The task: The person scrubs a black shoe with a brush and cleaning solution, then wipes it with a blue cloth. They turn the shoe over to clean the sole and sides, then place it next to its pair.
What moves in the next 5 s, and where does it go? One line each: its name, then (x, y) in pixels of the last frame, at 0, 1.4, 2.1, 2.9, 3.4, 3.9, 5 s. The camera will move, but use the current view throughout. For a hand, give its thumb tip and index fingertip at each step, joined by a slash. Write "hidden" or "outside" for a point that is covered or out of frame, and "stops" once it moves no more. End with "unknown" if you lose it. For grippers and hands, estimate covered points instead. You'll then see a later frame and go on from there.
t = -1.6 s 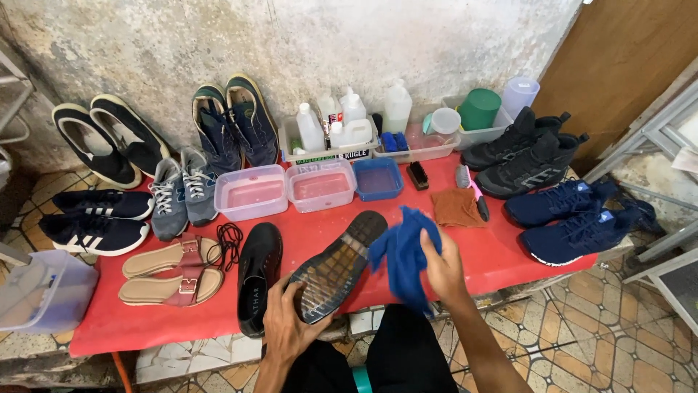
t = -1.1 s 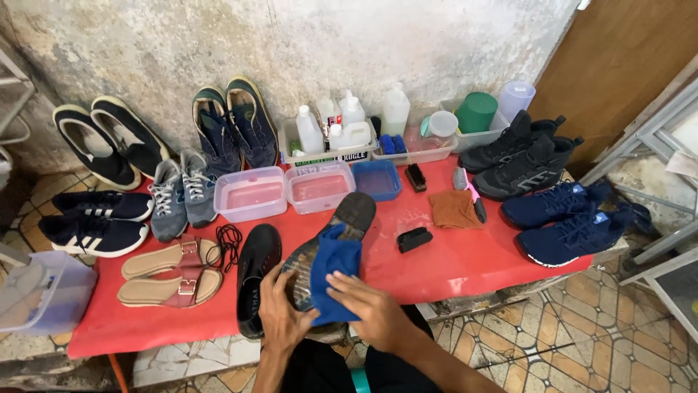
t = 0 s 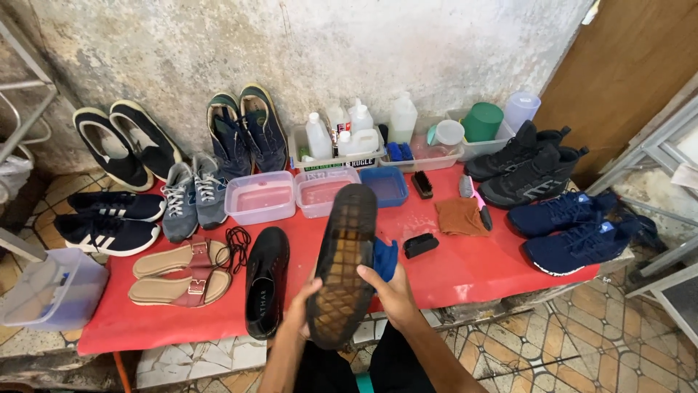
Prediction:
black leather shoe: (342, 265) (330, 272) (327, 249) (330, 243) (333, 247) (353, 269) (339, 282)
blue cloth: (384, 260) (390, 259) (372, 243) (353, 235) (365, 251) (379, 219) (362, 251)
left hand: (323, 283)/(338, 268) (325, 298)/(305, 266) (323, 270)/(305, 247) (367, 282)/(300, 232) (366, 280)/(291, 227) (382, 310)/(331, 259) (356, 297)/(311, 251)
right hand: (360, 266)/(359, 246) (404, 260)/(394, 241) (386, 259)/(369, 228) (364, 245)/(355, 206) (370, 266)/(360, 219) (386, 224)/(380, 192) (360, 296)/(349, 240)

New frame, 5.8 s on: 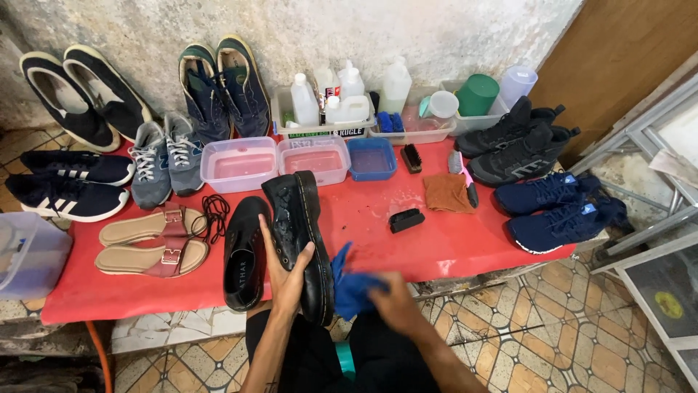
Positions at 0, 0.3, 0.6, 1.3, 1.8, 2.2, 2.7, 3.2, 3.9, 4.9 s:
black leather shoe: (301, 245) (311, 249) (302, 248) (290, 230) (297, 238) (282, 224) (326, 245) (347, 276) (279, 229) (304, 242)
blue cloth: (352, 287) (367, 205) (316, 220) (328, 271) (326, 259) (327, 287) (348, 239) (372, 204) (337, 261) (473, 214)
left hand: (310, 243)/(257, 215) (325, 247)/(268, 212) (313, 247)/(263, 211) (289, 242)/(302, 240) (294, 255)/(309, 246) (289, 240)/(257, 222) (345, 275)/(320, 233) (341, 304)/(329, 249) (270, 242)/(281, 225) (315, 255)/(267, 217)
right hand: (370, 289)/(372, 273) (390, 217)/(386, 204) (331, 266)/(308, 233) (340, 311)/(327, 277) (342, 281)/(324, 251) (320, 319)/(322, 282) (351, 243)/(354, 203) (388, 202)/(366, 207) (345, 277)/(349, 298) (466, 239)/(467, 208)

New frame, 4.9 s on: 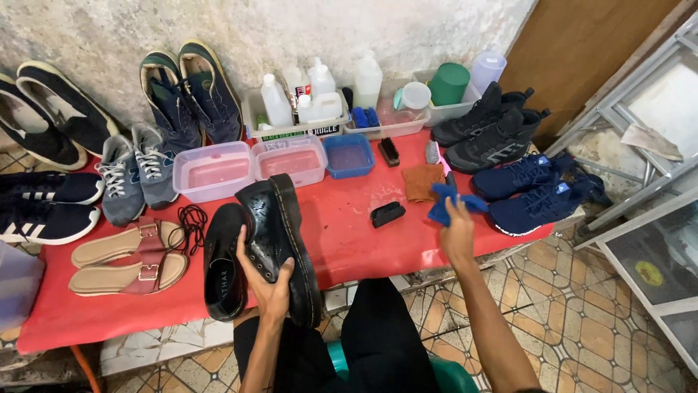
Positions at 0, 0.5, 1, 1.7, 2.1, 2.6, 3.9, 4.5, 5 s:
black leather shoe: (280, 247) (300, 249) (322, 260) (333, 228) (323, 220) (334, 206) (327, 200) (328, 201) (331, 204)
black leather shoe: (224, 261) (224, 261) (224, 261) (226, 244) (230, 239) (261, 229) (270, 217) (273, 213) (280, 214)
blue cloth: (452, 203) (448, 223) stops
left hand: (293, 258)/(241, 225) (307, 257)/(271, 214) (324, 279)/(327, 234) (244, 272)/(234, 273) (219, 269)/(228, 264) (247, 258)/(267, 248) (261, 252)/(256, 234) (301, 240)/(286, 234) (303, 237)/(290, 229)
right hand: (448, 228)/(446, 197) (380, 240)/(390, 196) (347, 271)/(353, 238) (351, 235)/(364, 244) (359, 226)/(346, 224) (362, 223)/(337, 226) (337, 233)/(341, 232) (336, 228)/(333, 227) (338, 227)/(333, 228)

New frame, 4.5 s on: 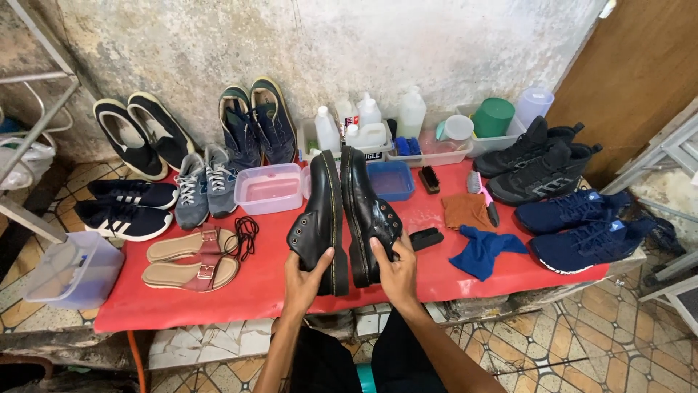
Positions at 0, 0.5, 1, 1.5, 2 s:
left hand: (341, 249)/(328, 243) (343, 246)/(332, 239) (336, 249)/(318, 232) (335, 250)/(319, 234) (327, 249)/(318, 235)
right hand: (374, 242)/(371, 241) (376, 240)/(371, 241) (377, 241)/(374, 236) (385, 244)/(382, 241) (393, 240)/(393, 237)

